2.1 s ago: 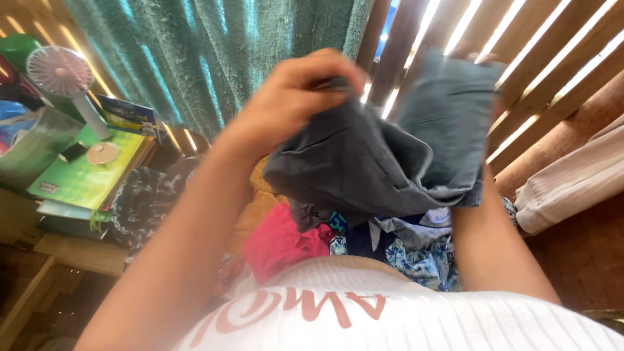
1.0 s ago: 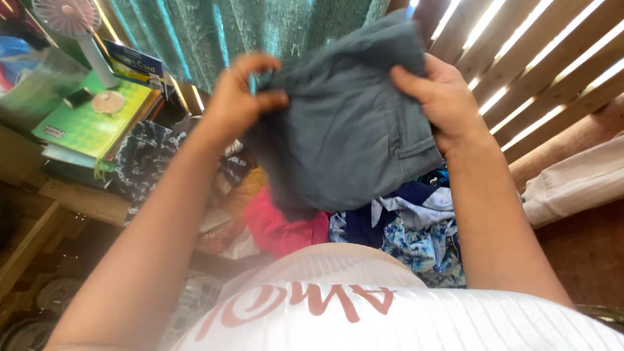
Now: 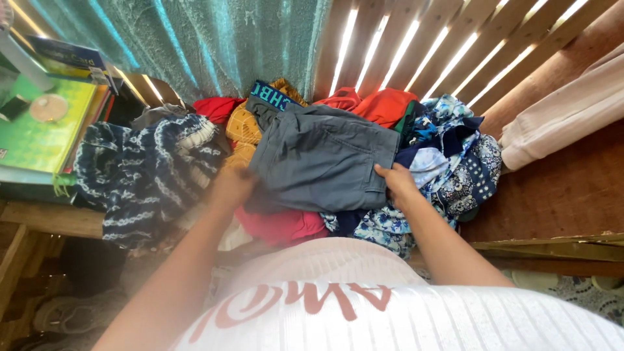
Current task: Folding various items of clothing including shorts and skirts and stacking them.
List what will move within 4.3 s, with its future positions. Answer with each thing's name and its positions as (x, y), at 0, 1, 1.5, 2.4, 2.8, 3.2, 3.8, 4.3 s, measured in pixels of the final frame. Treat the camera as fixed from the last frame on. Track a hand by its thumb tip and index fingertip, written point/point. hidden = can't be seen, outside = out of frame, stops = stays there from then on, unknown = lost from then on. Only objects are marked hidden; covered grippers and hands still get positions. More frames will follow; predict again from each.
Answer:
grey shorts: (322, 159) (326, 166) (322, 166) (329, 158) (318, 152) (321, 152) (319, 149) (270, 145)
left hand: (260, 179)/(253, 179) (289, 99)/(279, 101) (270, 98)/(267, 103) (330, 153)/(333, 130) (345, 157)/(348, 126) (269, 150)/(253, 126) (319, 158)/(318, 134) (287, 165)/(288, 144)
right hand: (377, 163)/(377, 165) (384, 147)/(385, 138) (383, 140)/(384, 132) (383, 132)/(385, 130) (378, 132)/(378, 130) (372, 143)/(375, 137) (365, 134)/(363, 131) (272, 127)/(282, 111)

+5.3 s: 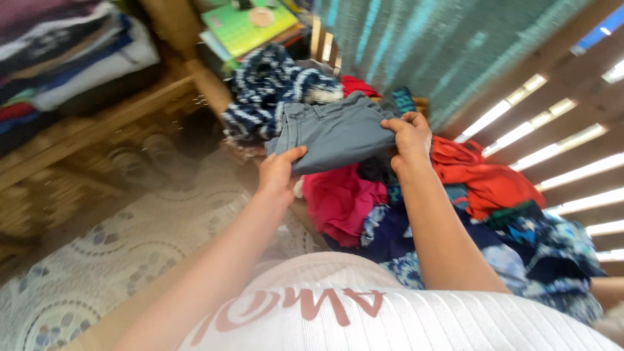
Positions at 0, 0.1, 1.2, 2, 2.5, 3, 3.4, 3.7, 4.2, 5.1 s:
grey shorts: (336, 134) (316, 137) outside outside outside outside outside outside hidden hidden
left hand: (303, 149)/(297, 144) (284, 154)/(279, 148) outside outside outside outside outside (12, 201)/outside (203, 237)/(211, 183) (361, 185)/(369, 145)
right hand: (384, 121)/(398, 114) (365, 122)/(379, 114) outside outside outside outside outside (4, 212)/(5, 143) (198, 244)/(243, 200) (366, 198)/(400, 168)

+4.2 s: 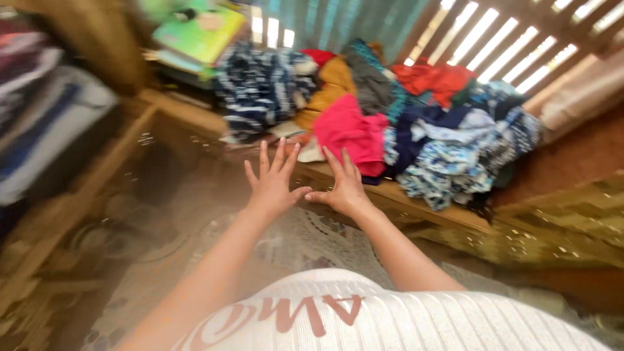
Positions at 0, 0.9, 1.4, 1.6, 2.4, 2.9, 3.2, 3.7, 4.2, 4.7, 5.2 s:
white shorts: hidden hidden hidden hidden (391, 113) (398, 112) (401, 87) (419, 31) outside outside (403, 79)
bunch of pink, mustard and grey clothes: (349, 115) (349, 115) (372, 110) (418, 93) (483, 76) (493, 47) (501, 34) outside stops
brown paisley patterned garment: hidden hidden (331, 122) (331, 122) (353, 123) (358, 125) stops
left hand: (309, 194)/(297, 145) (380, 112)/(370, 81) (336, 83)/(329, 58) (335, 82)/(328, 57) (372, 146)/(367, 145) (393, 74)/(397, 67) (401, 45)/(401, 44) outside outside outside (381, 30)/(383, 47)
right hand: (308, 201)/(326, 147) (390, 119)/(399, 88) (383, 98)/(384, 88) (451, 81)/(456, 80) (500, 90)/(507, 89) (476, 80)/(516, 63) (464, 77)/(492, 56) (431, 38)/(432, 21) outside outside (505, 20)/(491, 29)

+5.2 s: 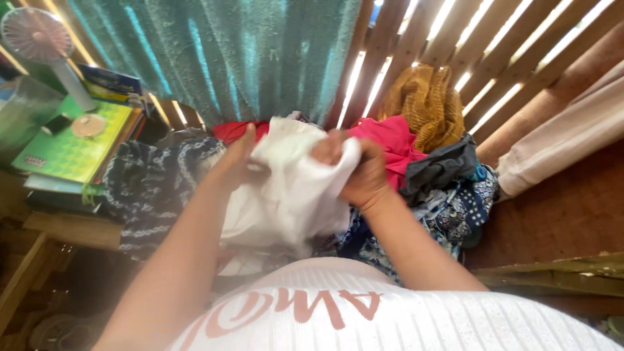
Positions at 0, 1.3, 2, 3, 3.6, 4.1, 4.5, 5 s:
white shorts: (288, 185) (271, 140) (225, 147) (307, 152) (234, 148) (224, 123) (243, 137) (221, 107)
left hand: (254, 129)/(266, 141) (222, 114)/(219, 105) (58, 22)/(91, 32) (361, 62)/(387, 100) (105, 100)/(131, 105) (74, 44)/(116, 52) (178, 163)/(154, 168) (222, 186)/(228, 178)
right hand: (357, 143)/(344, 154) (367, 40)/(356, 32) (263, 66)/(265, 51) (200, 101)/(167, 115) (279, 55)/(258, 66) (317, 21)/(287, 18) (311, 26)/(279, 14) outside

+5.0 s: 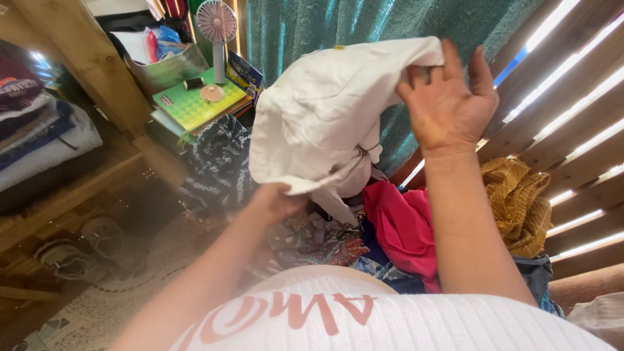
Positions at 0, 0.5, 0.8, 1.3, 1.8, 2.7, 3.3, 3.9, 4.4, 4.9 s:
white shorts: (322, 122) (318, 126) (317, 171) (316, 142) (339, 157) (357, 121) (390, 121) (301, 135) (292, 189) (288, 193)
left hand: (289, 184)/(296, 180) (261, 105)/(280, 94) (329, 96)/(317, 95) (418, 101)/(402, 93) (334, 79)/(342, 82) (268, 30)/(293, 37) (318, 161)/(310, 137) (182, 94)/(179, 80) (191, 202)/(192, 196) (231, 220)/(241, 225)
right hand: (481, 55)/(441, 34) (458, 130)/(480, 119) (392, 150)/(381, 147) (344, 126)/(328, 125) (343, 126)/(328, 128) (469, 55)/(506, 47) (467, 16)/(468, 1) (409, 167)/(399, 156) (353, 255)/(337, 252) (372, 176)/(378, 171)

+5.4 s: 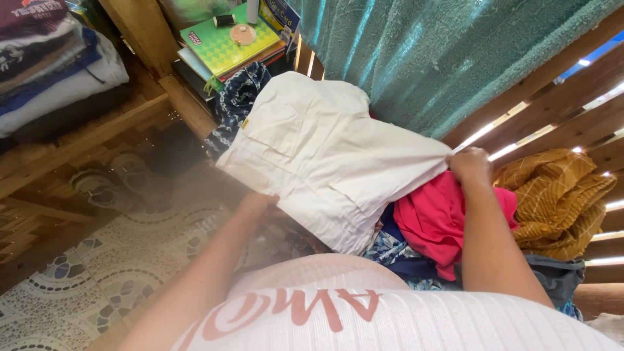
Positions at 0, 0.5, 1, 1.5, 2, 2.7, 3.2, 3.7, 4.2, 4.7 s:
white shorts: (322, 156) (319, 158) (330, 155) (336, 143) (342, 126) (333, 135) (315, 136) (285, 131) (287, 138) (300, 145)
left hand: (276, 196)/(280, 201) (231, 158)/(220, 160) (262, 141)/(261, 136) (268, 81)/(264, 65) (280, 92)/(273, 59) (320, 102)/(322, 72) (291, 121)/(282, 105) (211, 107)/(210, 99) (212, 142)/(213, 135) (240, 125)/(245, 120)
right hand: (448, 160)/(456, 159) (368, 150)/(378, 121) (306, 203)/(316, 165) (383, 176)/(393, 165) (441, 94)/(437, 58) (357, 108)/(354, 82) (326, 137)/(320, 106) (345, 114)/(348, 112) (369, 129)/(362, 128) (352, 135)/(355, 141)

